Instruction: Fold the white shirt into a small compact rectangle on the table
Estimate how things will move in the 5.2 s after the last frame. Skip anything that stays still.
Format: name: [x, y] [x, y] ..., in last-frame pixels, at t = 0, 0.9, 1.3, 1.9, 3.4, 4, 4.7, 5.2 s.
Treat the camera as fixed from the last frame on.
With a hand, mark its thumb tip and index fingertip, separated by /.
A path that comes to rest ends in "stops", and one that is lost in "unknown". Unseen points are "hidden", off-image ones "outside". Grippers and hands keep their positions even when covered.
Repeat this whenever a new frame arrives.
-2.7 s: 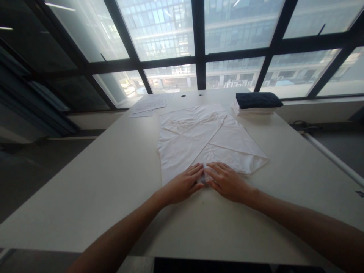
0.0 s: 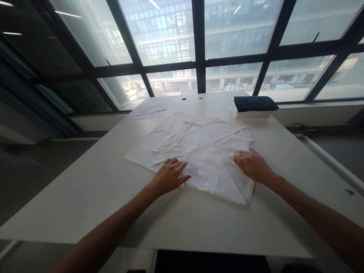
left hand: [190, 176]/[189, 166] [192, 170]/[196, 162] [192, 170]/[196, 162] [189, 168]/[191, 156] [182, 167]/[181, 156] [182, 168]/[183, 156] [144, 178]/[148, 164] [125, 195]/[131, 185]
right hand: [234, 160]/[233, 162] [232, 142]/[237, 135] [234, 133]/[237, 129] [233, 140]/[234, 134] [233, 146]/[233, 139] [233, 146]/[233, 139] [236, 150]/[231, 142] [240, 191]/[233, 183]

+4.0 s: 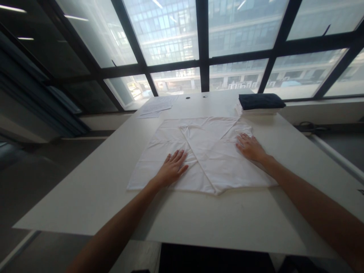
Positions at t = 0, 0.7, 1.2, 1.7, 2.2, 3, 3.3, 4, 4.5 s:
white shirt: [203, 152] [203, 152] [203, 152] [205, 153] [201, 153] [203, 142] stops
left hand: [187, 165]/[187, 153] [150, 175]/[153, 162] [133, 191]/[138, 181] [130, 187]/[136, 181] [126, 186]/[132, 183] [152, 147]/[151, 150] [152, 147]/[151, 150] [151, 150]/[149, 153] [151, 149]/[148, 150]
right hand: [238, 144]/[237, 137] [240, 147]/[235, 140] [245, 189]/[238, 180] unknown

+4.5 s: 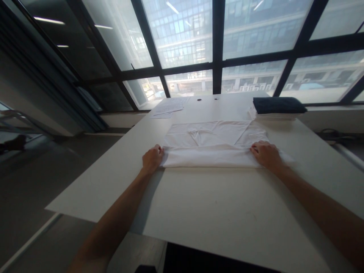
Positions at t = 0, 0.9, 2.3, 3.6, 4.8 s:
left hand: [162, 148]/[160, 149] [198, 159]/[200, 150] [182, 147]/[184, 142] [199, 157]/[200, 148] [172, 149]/[169, 143]
right hand: [252, 148]/[253, 148] [231, 157]/[224, 150] [215, 146]/[216, 146] [266, 147]/[265, 138] [237, 160]/[232, 149]

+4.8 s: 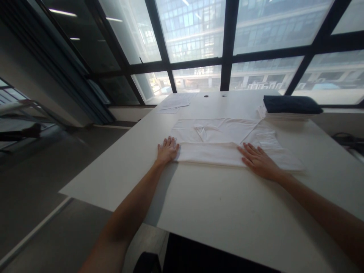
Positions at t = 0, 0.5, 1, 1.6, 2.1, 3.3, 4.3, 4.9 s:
left hand: [178, 144]/[174, 138] [197, 149]/[198, 141] [203, 156]/[205, 147] [203, 156]/[205, 147] [203, 155]/[204, 145] [203, 159]/[205, 153] [223, 159]/[225, 150] [223, 159]/[226, 149]

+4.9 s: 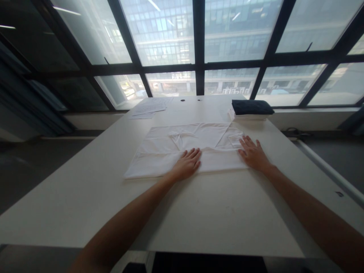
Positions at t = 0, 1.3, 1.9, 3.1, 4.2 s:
left hand: [200, 162]/[202, 152] [205, 170]/[208, 159] [188, 161]/[193, 156] [205, 171]/[197, 155] [176, 174]/[179, 158]
right hand: [241, 149]/[239, 138] [221, 161]/[216, 151] [228, 163]/[223, 165] [230, 157]/[226, 155] [229, 154]/[223, 151]

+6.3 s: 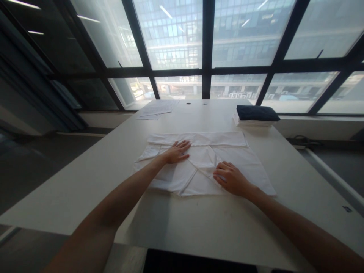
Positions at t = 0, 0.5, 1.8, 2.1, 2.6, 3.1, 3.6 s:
left hand: [189, 156]/[191, 145] [197, 156]/[194, 145] [156, 168]/[159, 159] [151, 188]/[158, 174] [143, 189]/[154, 182] [145, 188]/[155, 180] [140, 186]/[149, 183]
right hand: [215, 175]/[215, 177] [214, 177]/[210, 164] [215, 177]/[210, 164] [229, 186]/[221, 173] [257, 193]/[240, 187] [258, 189]/[244, 186] [270, 183]/[262, 182]

